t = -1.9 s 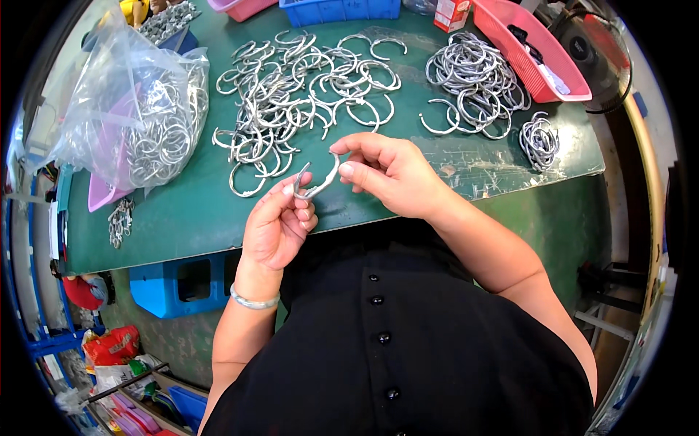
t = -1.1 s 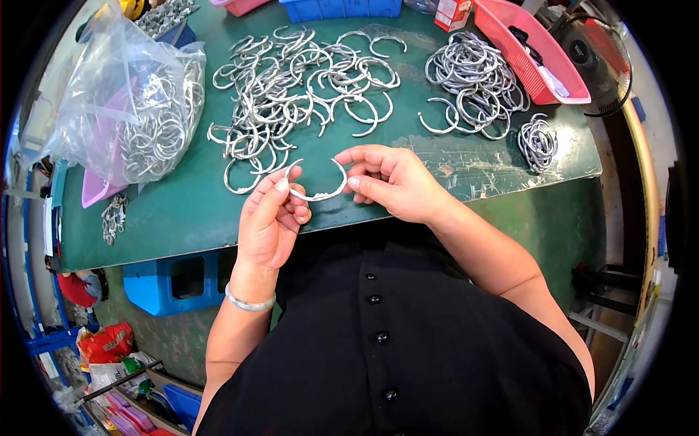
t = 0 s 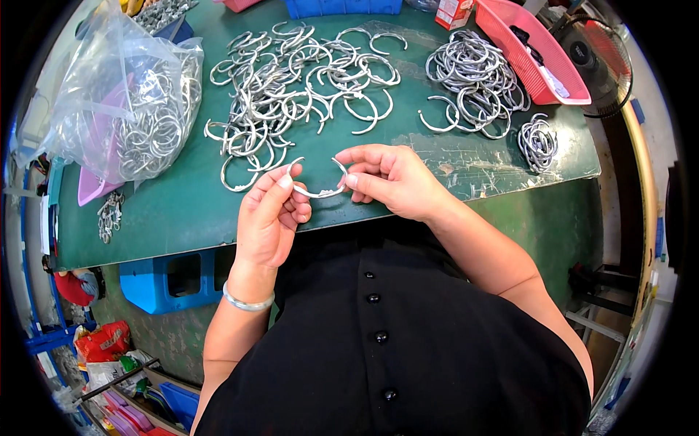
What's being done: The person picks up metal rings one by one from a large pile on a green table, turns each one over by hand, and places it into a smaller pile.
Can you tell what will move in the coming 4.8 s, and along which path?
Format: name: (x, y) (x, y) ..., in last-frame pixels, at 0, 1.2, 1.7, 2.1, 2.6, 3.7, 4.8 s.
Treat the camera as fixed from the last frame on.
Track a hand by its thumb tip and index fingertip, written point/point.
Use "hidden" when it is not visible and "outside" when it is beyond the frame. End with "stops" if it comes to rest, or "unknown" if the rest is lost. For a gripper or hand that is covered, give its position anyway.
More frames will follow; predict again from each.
silver open metal ring: (318, 180) (321, 186) (322, 185) (323, 154) (320, 161) stops
left hand: (285, 179)/(298, 170) (295, 190)/(300, 173) (290, 186)/(296, 169) (303, 188)/(309, 175) (316, 195)/(319, 185) (311, 188)/(318, 181) (308, 184)/(317, 184)
right hand: (349, 182)/(339, 164) (355, 187)/(338, 161) (353, 179)/(345, 166) (349, 171)/(351, 165) (343, 178)/(347, 172) (340, 181)/(344, 176) (338, 183)/(342, 179)

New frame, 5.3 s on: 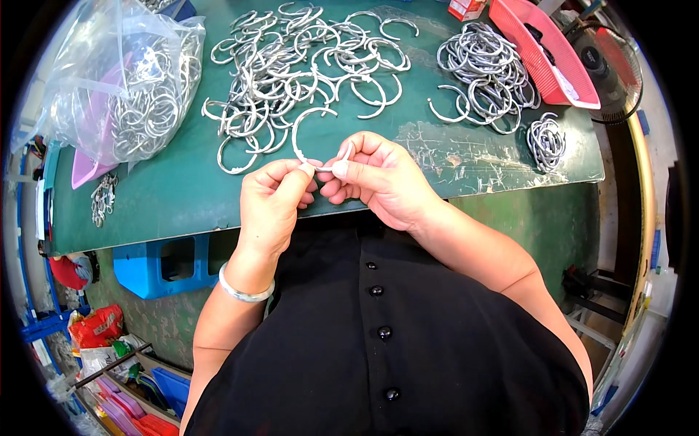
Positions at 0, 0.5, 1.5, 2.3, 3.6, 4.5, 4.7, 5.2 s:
silver open metal ring: (237, 155) (237, 155) (237, 155) (237, 155) (237, 155) (310, 180) (320, 179) (318, 177)

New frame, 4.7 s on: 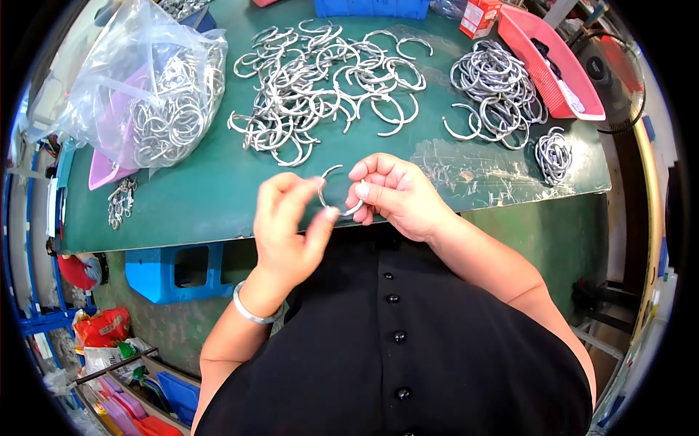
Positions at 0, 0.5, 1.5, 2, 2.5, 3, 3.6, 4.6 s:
silver open metal ring: (341, 192) (341, 190) (330, 190) (330, 190) (330, 188) (328, 186) (324, 195) (291, 177)
left hand: (325, 206)/(318, 185) (304, 189)/(313, 183) (298, 192)/(313, 191) (298, 187)/(314, 191) (299, 187)/(312, 192) (300, 191)/(309, 187) (302, 195)/(308, 181) (285, 184)/(300, 183)

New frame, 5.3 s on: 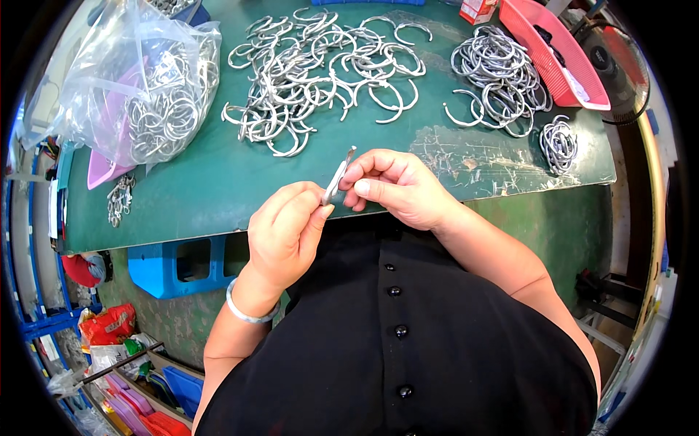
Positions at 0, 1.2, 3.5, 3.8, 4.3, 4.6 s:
tangled bunch of silver rings: (272, 101) (272, 101) (272, 101) (272, 114) (264, 122) (270, 125)
left hand: (322, 204)/(322, 195) (220, 114)/(208, 100) (275, 63)/(286, 46) (275, 77)/(286, 61) (279, 83)/(298, 59) (282, 93)/(316, 73)

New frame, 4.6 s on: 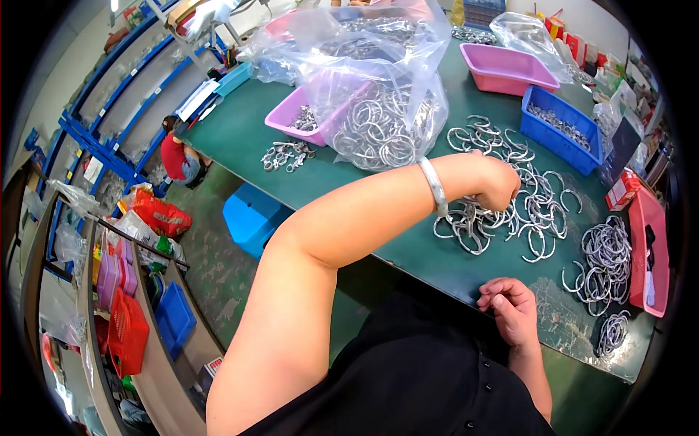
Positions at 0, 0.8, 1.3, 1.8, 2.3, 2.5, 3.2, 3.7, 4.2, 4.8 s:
silver open metal ring: hidden hidden hidden hidden (490, 173) (474, 176) (493, 268) (494, 271) (486, 261) (484, 265)
tangled bunch of silver rings: (472, 215) (480, 213) (497, 211) (496, 205) (499, 210) stops
left hand: (489, 199)/(509, 197) (496, 207)/(512, 203) (510, 180)/(522, 172) (512, 177)/(521, 171) (508, 172)/(513, 169) (494, 174)/(498, 171) (490, 237)/(502, 231) (473, 289)/(486, 280) (470, 256)/(473, 259) (467, 254)/(470, 261)
right hand: (496, 298)/(493, 290) (494, 299)/(490, 292) (491, 298)/(485, 292) (489, 297)/(483, 290) (488, 297)/(482, 291) (488, 298)/(481, 291) (497, 289)/(487, 282) (498, 290)/(488, 288) (506, 282)/(499, 278) (502, 282)/(497, 281)

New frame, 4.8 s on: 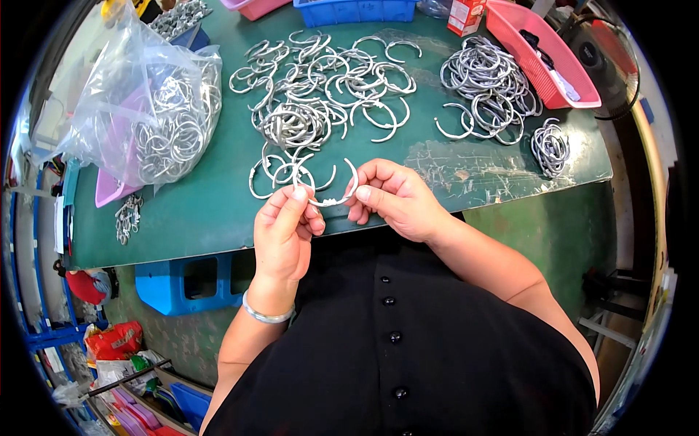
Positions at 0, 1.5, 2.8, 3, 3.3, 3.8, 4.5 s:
silver open metal ring: (327, 185) (338, 196) (324, 190) (326, 188) (323, 193) (308, 206) (327, 194)
left hand: (298, 189)/(308, 193) (332, 220)/(328, 219) (294, 191)/(306, 190) (295, 191)/(310, 186) (295, 193)/(310, 184) (301, 194)/(315, 181) (302, 201)/(302, 186)
right hand: (360, 188)/(356, 190) (355, 201)/(347, 193) (357, 189)/(348, 197) (359, 189)/(350, 195) (352, 203)/(346, 204) (341, 232)/(337, 221) (365, 194)/(360, 184)

